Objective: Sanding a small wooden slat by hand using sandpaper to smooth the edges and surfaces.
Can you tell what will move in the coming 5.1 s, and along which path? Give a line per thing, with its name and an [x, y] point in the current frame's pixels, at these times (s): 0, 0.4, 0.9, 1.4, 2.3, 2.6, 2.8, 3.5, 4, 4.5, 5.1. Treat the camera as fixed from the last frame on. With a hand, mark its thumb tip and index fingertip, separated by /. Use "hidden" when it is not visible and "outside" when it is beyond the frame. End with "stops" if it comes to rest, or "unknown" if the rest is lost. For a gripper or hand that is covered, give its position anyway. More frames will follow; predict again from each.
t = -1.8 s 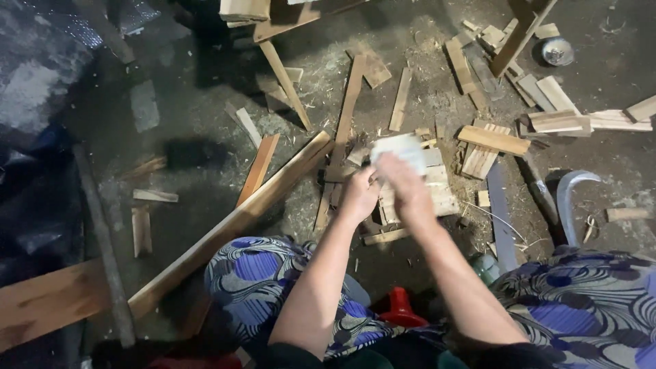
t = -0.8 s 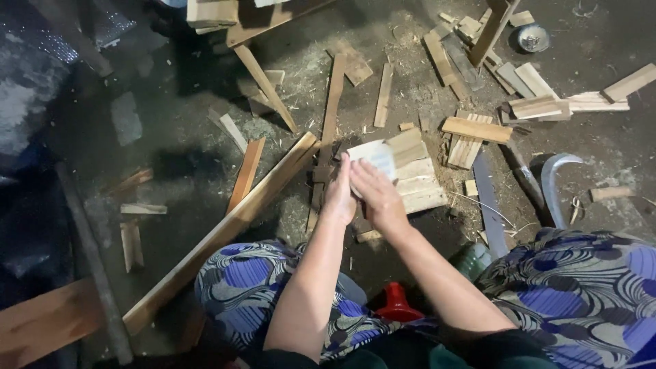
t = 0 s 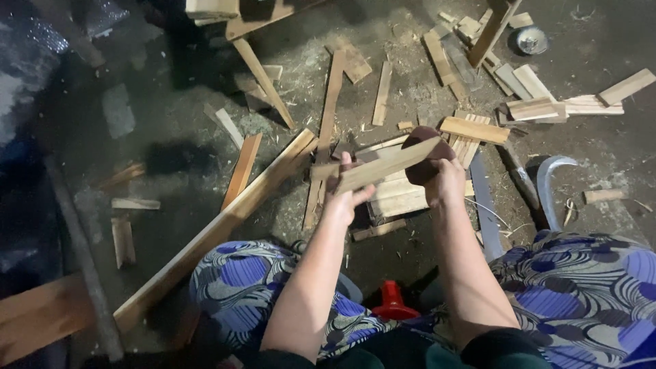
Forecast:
reddish sandpaper with white backing: [426, 156] [426, 159] [423, 172] [419, 131] [414, 151] [391, 158] [437, 151] [395, 154] [424, 148] [419, 153] [394, 164]
grey-brown wooden slat: [388, 164] [376, 166] [381, 169] [385, 155] [382, 165] [410, 164] [388, 156] [380, 155] [370, 151] [377, 160] [373, 169]
left hand: [349, 162]/[362, 165] [350, 166]/[362, 163] [378, 171]/[364, 162] [377, 164]/[355, 154] [379, 179]/[383, 159] [374, 156]/[365, 156] [363, 156]/[369, 154] [337, 146]/[348, 147] [325, 144]/[341, 139] [340, 151]/[352, 148] [372, 155]/[376, 161]
right hand: [432, 157]/[439, 143] [434, 169]/[441, 157] [432, 170]/[438, 163] [432, 158]/[423, 134] [401, 168]/[390, 144] [390, 179]/[370, 154] [426, 169]/[409, 143] [396, 176]/[378, 159] [402, 160]/[393, 141] [398, 154]/[394, 154] [383, 165]/[374, 153]

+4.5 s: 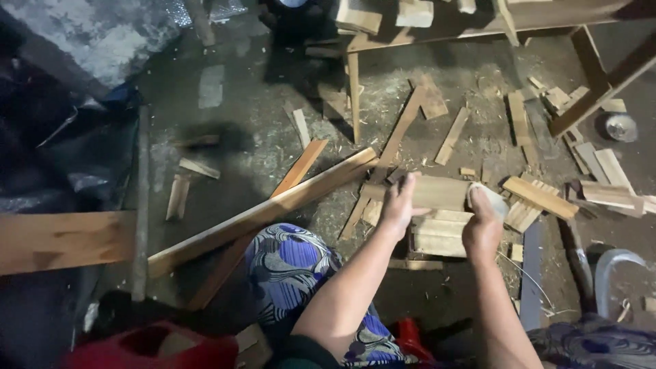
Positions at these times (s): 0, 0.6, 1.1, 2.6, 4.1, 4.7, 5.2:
reddish sandpaper with white backing: [490, 201] [459, 204] [472, 197] [497, 209] [561, 238] [522, 243] [517, 251]
grey-brown wooden slat: [441, 194] [434, 201] [445, 200] [444, 192] [466, 219] stops
left hand: [411, 174]/[420, 175] [443, 188]/[441, 195] [449, 199]/[444, 207] [406, 170]/[412, 171] [556, 169]/[558, 141] outside outside
right hand: [466, 195]/[462, 193] [448, 201]/[442, 187] [455, 203]/[449, 191] [477, 215]/[468, 193] [584, 266]/[558, 238] [549, 275]/[520, 248] [552, 278]/[517, 253]

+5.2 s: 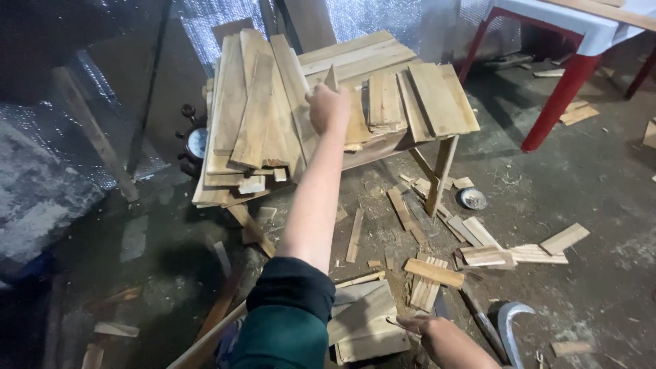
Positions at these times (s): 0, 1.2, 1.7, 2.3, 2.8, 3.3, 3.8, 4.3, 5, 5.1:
reddish sandpaper with white backing: [398, 322] [448, 288] [420, 291] [371, 296] [375, 298] [367, 287] [346, 294] [346, 292] [365, 287] [355, 287]
pale yellow wooden slat: [331, 81] hidden hidden [320, 282] [370, 285] [353, 297] [334, 309] [332, 321] stops
right hand: [429, 338]/[399, 323] [467, 272]/[451, 255] unknown

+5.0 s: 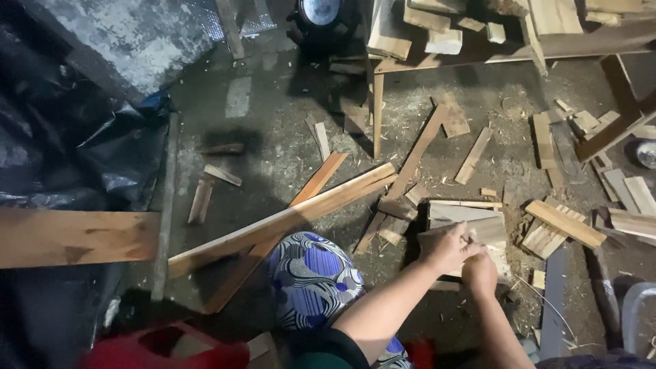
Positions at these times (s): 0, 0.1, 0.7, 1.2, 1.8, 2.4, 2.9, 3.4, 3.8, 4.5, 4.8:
reddish sandpaper with white backing: [470, 239] [468, 236] [465, 241] [516, 234] [474, 230] [455, 235] [472, 232] [478, 227] [509, 248] [491, 231] [508, 227]
pale yellow wooden slat: [458, 258] [457, 260] [446, 259] [476, 233] [484, 221] [475, 207] [485, 219] [495, 220] [515, 235] [506, 240] [526, 240]
left hand: [486, 246]/[468, 224] [483, 243]/[462, 219] [463, 223]/[453, 229] [468, 212]/[472, 221] [455, 200]/[463, 205] [435, 192]/[447, 200] [451, 205]/[450, 215] [464, 202]/[466, 214] [492, 249]/[501, 237] [474, 248]/[461, 209] [467, 219]/[465, 210]
right hand: [471, 256]/[468, 257] [464, 251]/[461, 246] [461, 259]/[456, 232] [499, 235]/[497, 218] [463, 240]/[465, 220] [442, 254]/[431, 235] [452, 246]/[443, 228] [467, 246]/[452, 222] [510, 249]/[516, 234] [510, 247]/[507, 238] [521, 245]/[516, 231]

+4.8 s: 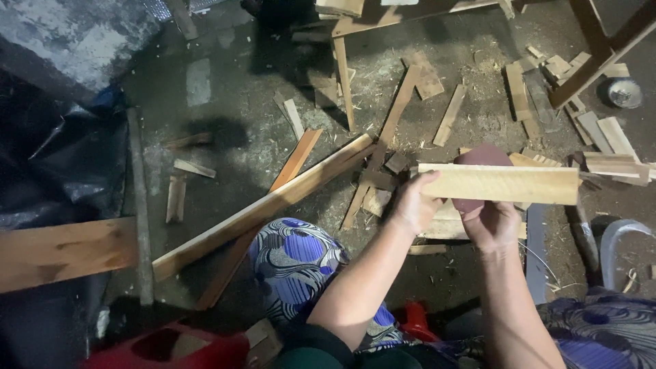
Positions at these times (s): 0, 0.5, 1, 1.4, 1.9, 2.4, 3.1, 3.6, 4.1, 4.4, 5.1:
reddish sandpaper with white backing: [481, 174] [507, 176] [496, 171] [474, 181] [430, 211] [430, 216] [480, 201] [482, 179] [483, 178] [473, 175] [497, 171]
pale yellow wooden slat: [498, 184] [450, 161] [458, 181] [454, 181] [413, 206] [414, 209] [430, 182] [456, 182] [457, 179] [452, 175] [449, 180]
left hand: [441, 171]/[438, 163] [410, 151]/[420, 142] [443, 164]/[454, 159] [443, 164]/[449, 167] [393, 179]/[375, 178] [378, 210]/[368, 210] [416, 172]/[411, 171] [443, 168]/[445, 175] [437, 161]/[440, 174] [427, 157]/[435, 164] [430, 169]/[434, 162]
right hand: [494, 190]/[488, 177] [505, 194]/[511, 172] [490, 195]/[483, 163] [463, 195]/[455, 166] [440, 228]/[429, 219] [443, 234]/[435, 222] [472, 213]/[478, 209] [480, 189]/[471, 174] [482, 187]/[470, 178] [467, 183]/[451, 179] [492, 177]/[483, 167]

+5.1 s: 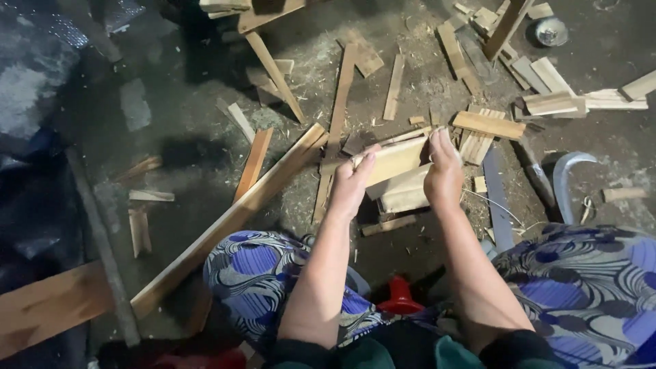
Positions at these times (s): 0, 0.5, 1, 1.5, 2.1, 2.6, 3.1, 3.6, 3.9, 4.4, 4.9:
reddish sandpaper with white backing: [438, 142] [457, 151] [434, 155] [422, 158] [381, 168] [379, 168] [385, 162] [406, 156] [403, 156] [405, 152] [378, 171]
pale yellow wooden slat: [395, 161] [405, 166] [388, 152] [389, 159] [396, 152] [389, 147] [397, 149] [386, 167] [383, 166] [386, 158] [395, 150]
left hand: [374, 155]/[377, 147] [387, 165]/[391, 156] [351, 144]/[361, 143] [355, 146]/[365, 150] [348, 146]/[360, 152] [335, 147]/[350, 150] [345, 148]/[359, 153] [362, 153]/[373, 161] [367, 147]/[378, 160] [372, 149]/[380, 149] [350, 144]/[361, 144]
right hand: [435, 149]/[424, 141] [444, 155]/[431, 138] [420, 155]/[402, 155] [399, 156]/[394, 160] [370, 187]/[353, 173] [373, 189]/[358, 172] [385, 180]/[365, 166] [389, 162]/[387, 173] [391, 155]/[383, 164] [395, 155]/[388, 160] [370, 177]/[360, 161]

